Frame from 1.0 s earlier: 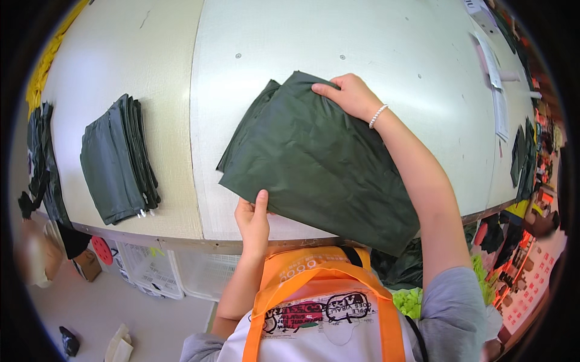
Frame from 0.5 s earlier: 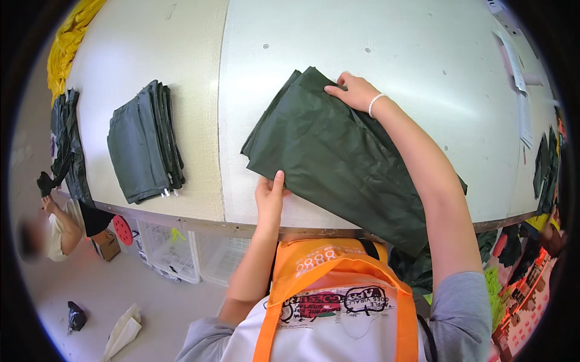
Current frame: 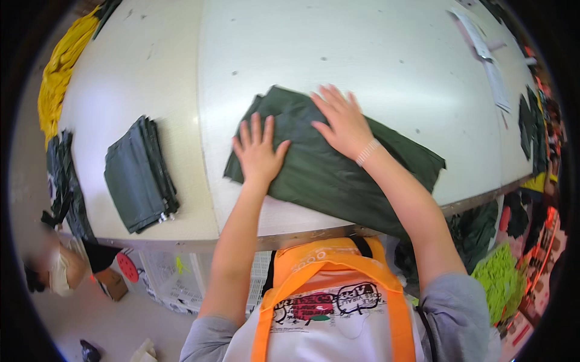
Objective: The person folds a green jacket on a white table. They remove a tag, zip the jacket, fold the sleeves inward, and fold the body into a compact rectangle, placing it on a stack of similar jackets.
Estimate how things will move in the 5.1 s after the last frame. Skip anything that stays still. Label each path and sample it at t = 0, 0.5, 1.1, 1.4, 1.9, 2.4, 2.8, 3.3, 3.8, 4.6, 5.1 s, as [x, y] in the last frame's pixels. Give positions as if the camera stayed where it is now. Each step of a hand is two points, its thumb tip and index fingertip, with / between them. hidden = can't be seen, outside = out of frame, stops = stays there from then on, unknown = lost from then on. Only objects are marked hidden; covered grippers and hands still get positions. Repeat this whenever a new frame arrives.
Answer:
dark green jacket: [333, 163] [341, 161] [346, 164] [346, 164] [346, 164] [346, 164] [361, 175] [338, 171] [352, 166] [346, 165] [348, 143]
left hand: [284, 143]/[267, 119] [286, 142]/[271, 117] [281, 147]/[264, 124] [281, 148]/[264, 125] [281, 145]/[264, 123] [369, 161]/[358, 133] [373, 167]/[367, 142] [323, 168]/[348, 156] [348, 174]/[360, 178] [285, 143]/[288, 145] [315, 214]/[319, 210]
right hand: [322, 122]/[319, 95] [401, 131]/[407, 118] [380, 117]/[372, 106] [391, 170]/[397, 142] [395, 171]/[402, 146] [414, 172]/[424, 153] [434, 193]/[437, 163] [326, 129]/[326, 111] [392, 164]/[395, 171] [362, 108]/[356, 116] [410, 167]/[410, 165]

